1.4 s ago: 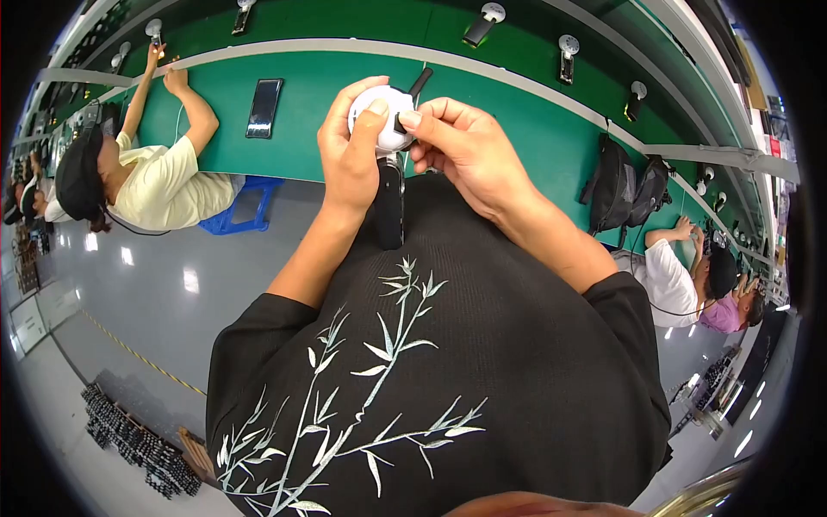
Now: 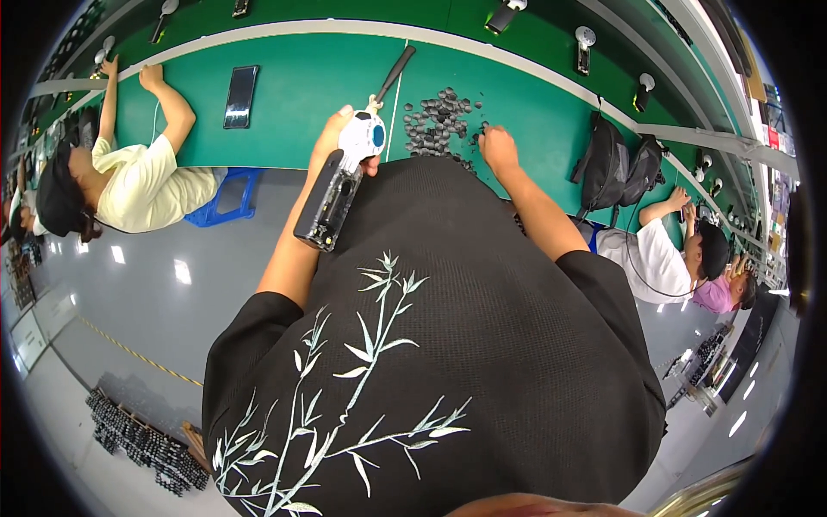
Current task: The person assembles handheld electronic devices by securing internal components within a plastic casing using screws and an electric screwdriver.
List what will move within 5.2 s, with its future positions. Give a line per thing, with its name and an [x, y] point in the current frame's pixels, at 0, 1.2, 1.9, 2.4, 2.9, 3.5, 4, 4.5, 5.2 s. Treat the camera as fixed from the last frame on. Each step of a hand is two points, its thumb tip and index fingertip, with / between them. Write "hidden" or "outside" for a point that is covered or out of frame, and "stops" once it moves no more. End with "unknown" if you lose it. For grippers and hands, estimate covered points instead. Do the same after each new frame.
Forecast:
handheld device with white ball head and black handle: [345, 168] [359, 152] [383, 172] [383, 173] [372, 177] [366, 177] [378, 177] [369, 177] [366, 177]
small black plastic patch: hidden [456, 105] [417, 112] [398, 138] [395, 138] [398, 134] [392, 135] [391, 137] [391, 144]
left hand: [343, 111]/[372, 124] [356, 96]/[383, 105] [377, 111]/[396, 118] [379, 110]/[397, 117] [383, 116]/[402, 131] [376, 108]/[400, 123] [380, 110]/[399, 125] [383, 111]/[402, 124] [370, 106]/[394, 119]
right hand: [484, 138]/[489, 138] [462, 108]/[459, 103] [419, 122]/[412, 107] [410, 145]/[404, 135] [408, 141]/[403, 132] [409, 129]/[402, 121] [400, 137]/[397, 126] stops

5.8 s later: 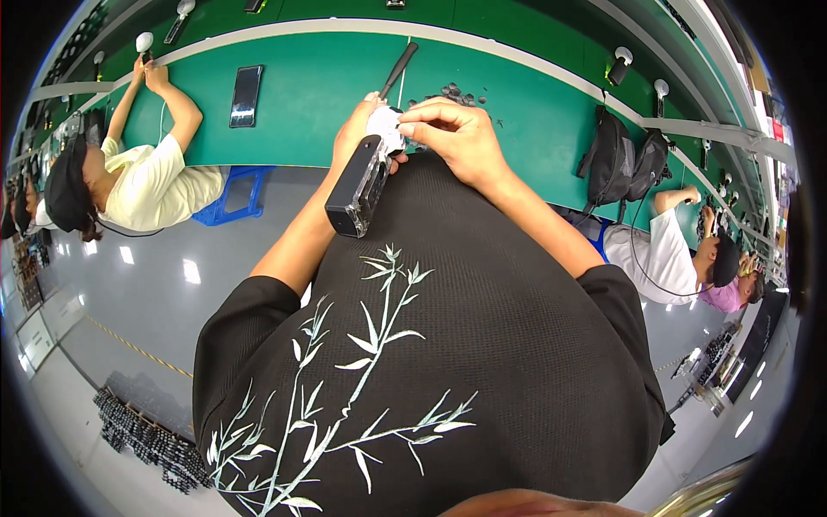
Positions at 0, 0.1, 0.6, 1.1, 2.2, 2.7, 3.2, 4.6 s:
handheld device with white ball head and black handle: [366, 169] [367, 171] [370, 164] [384, 160] [394, 163] [429, 111] [554, 65] [620, 81]
small hammer with black handle: [392, 81] [392, 81] [392, 81] [392, 81] [392, 81] [392, 81] [392, 81] [378, 97]
left hand: [371, 100]/[392, 115] [371, 102]/[392, 116] [366, 107]/[389, 113] [360, 95]/[383, 95] [407, 124]/[422, 100] [414, 129]/[424, 119] [379, 320]/[435, 363] [376, 142]/[363, 126]
right hand: [411, 131]/[405, 114] [407, 137]/[400, 123] [401, 127]/[404, 121] [406, 121]/[406, 119] [431, 112]/[427, 103] [450, 109]/[438, 117] [571, 82]/[556, 79] [442, 150]/[446, 149]

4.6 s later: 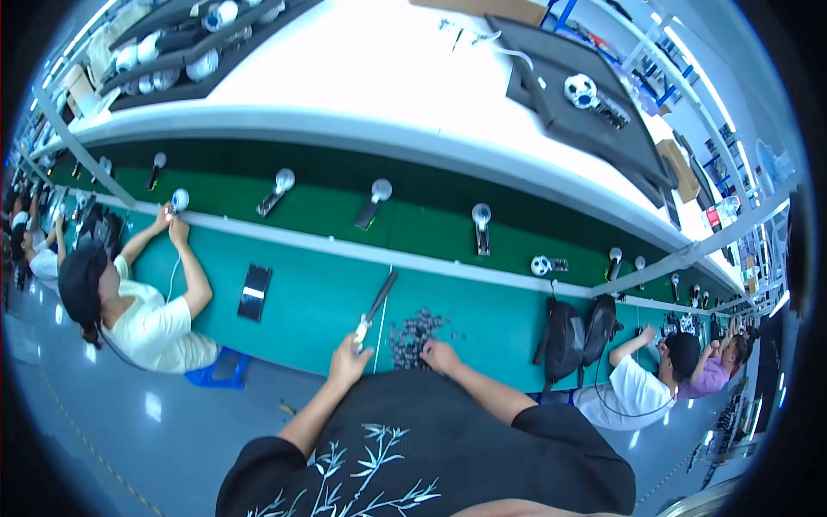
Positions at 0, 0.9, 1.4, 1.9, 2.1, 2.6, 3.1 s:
handheld device with white ball head and black handle: [482, 227] [491, 231] [501, 239] [406, 276] [363, 356] [340, 341] [376, 343]
left hand: [370, 353]/[358, 338] [355, 354]/[347, 347] [350, 343]/[343, 336] [359, 306]/[381, 318] [352, 318]/[377, 333] [328, 327]/[356, 322] [368, 326]/[391, 328]
right hand: [422, 356]/[425, 354] [485, 264]/[488, 260] [484, 250]/[490, 252] [424, 308]/[421, 303] [403, 333]/[397, 328] [409, 337]/[411, 327] [404, 335]/[404, 330]

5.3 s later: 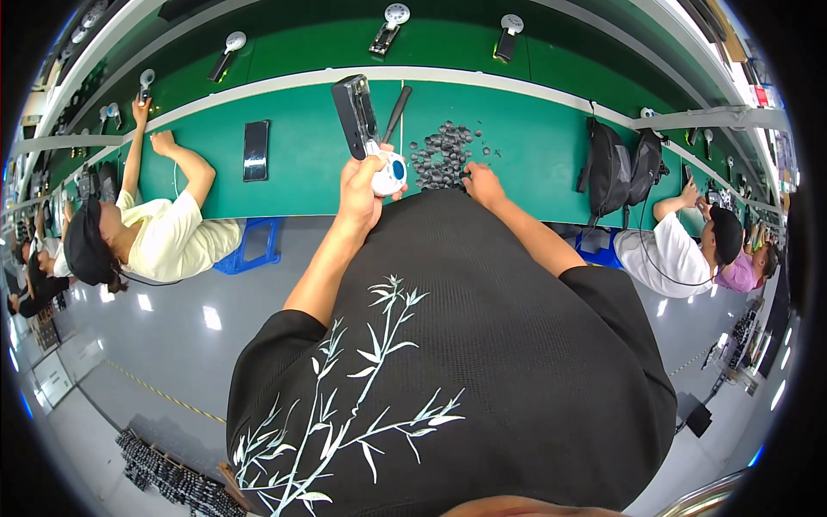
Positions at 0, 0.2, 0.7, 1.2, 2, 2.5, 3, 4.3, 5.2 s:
handheld device with white ball head and black handle: [370, 140] [372, 137] [383, 143] [390, 137] [394, 141] [391, 140] [391, 160] [391, 167] [393, 175]
small black plastic patch: hidden [464, 176] [436, 139] [399, 165] [406, 163] hidden hidden hidden hidden
small black plastic patch: hidden hidden hidden hidden hidden hidden [487, 152] [407, 165] [408, 168]
left hand: [378, 156]/[389, 149] [376, 149]/[391, 150] [379, 148]/[389, 148] [384, 148]/[385, 130] [396, 159]/[385, 131] [393, 165]/[384, 132] [388, 161]/[385, 139] [384, 157]/[397, 144] [404, 168]/[404, 151]
right hand: [466, 179]/[467, 172] [465, 180]/[464, 173] [443, 138]/[437, 135] [408, 168]/[401, 163] [413, 163]/[409, 153] [440, 151]/[437, 145] [486, 152]/[492, 148] [415, 165]/[409, 160] [414, 169]/[414, 164]

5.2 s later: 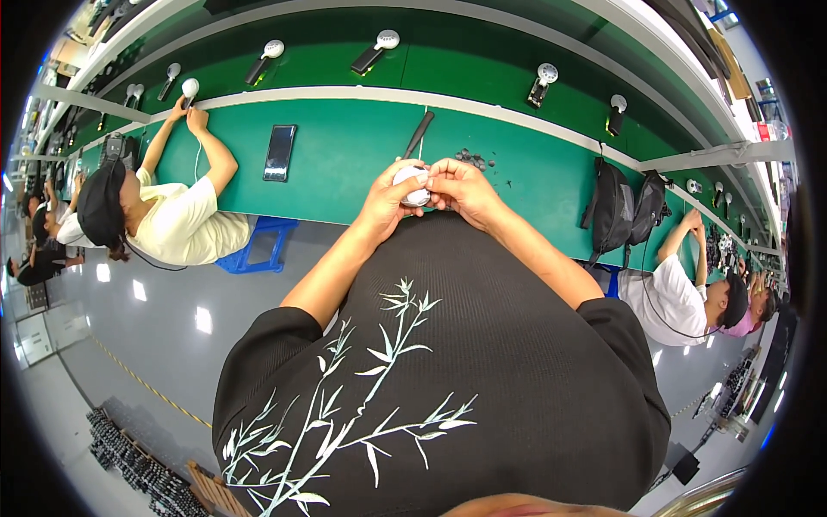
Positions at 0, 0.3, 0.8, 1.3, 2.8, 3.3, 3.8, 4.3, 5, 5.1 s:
handheld device with white ball head and black handle: [411, 186] [413, 191] [419, 192] [371, 178] [372, 211] [366, 213] [369, 210] [374, 202] stops
small black plastic patch: hidden hidden hidden hidden [430, 138] [378, 146] stops
small black plastic patch: hidden hidden hidden hidden hidden hidden [451, 172] [417, 152] [382, 167] [387, 167]
left hand: [422, 180]/[423, 166] [421, 187]/[424, 173] [419, 194]/[421, 171] [380, 187]/[367, 150] [336, 157]/[364, 147] [325, 163]/[350, 152] [333, 158]/[358, 146] [351, 160]/[367, 136] [366, 162]/[371, 140] [373, 164]/[374, 140]
right hand: [431, 183]/[432, 179] [433, 186]/[430, 182] [493, 192]/[494, 192] [487, 198]/[490, 196] [437, 148]/[435, 145] [464, 202]/[466, 193] [454, 176]/[451, 176] [424, 150]/[416, 147] [391, 171]/[396, 173] [391, 168]/[396, 168]

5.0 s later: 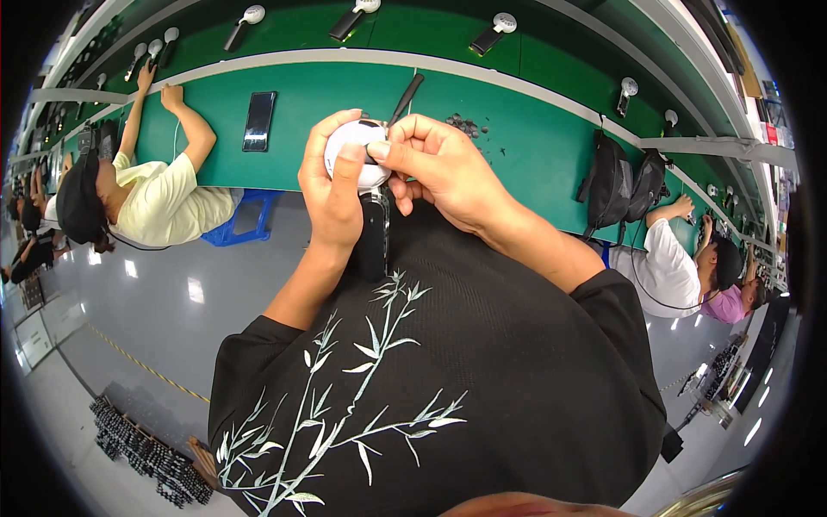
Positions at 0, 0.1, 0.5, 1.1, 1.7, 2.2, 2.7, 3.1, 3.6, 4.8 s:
handheld device with white ball head and black handle: [367, 189] [366, 189] [369, 192] [363, 194] [353, 199] [365, 199] [366, 196] [367, 199] [365, 193] [438, 157]
small black plastic patch: hidden hidden hidden [471, 154] [431, 135] [393, 158] [397, 155] [393, 160] [388, 157] hidden
left hand: [354, 145]/[359, 117] [361, 146]/[362, 117] [361, 148]/[369, 118] [357, 144]/[370, 129] [360, 140]/[384, 148] [369, 138]/[388, 147] [366, 138]/[384, 146] [378, 140]/[396, 149] [377, 133]/[399, 137] [402, 153]/[419, 141]
right hand: [383, 156]/[388, 156] [383, 153]/[388, 152] [442, 110]/[439, 109] [475, 159]/[478, 153] [437, 139]/[431, 135] [398, 161]/[391, 155] [404, 159]/[394, 150] [400, 164]/[390, 156] [397, 159]/[396, 140] [453, 130]/[445, 138]

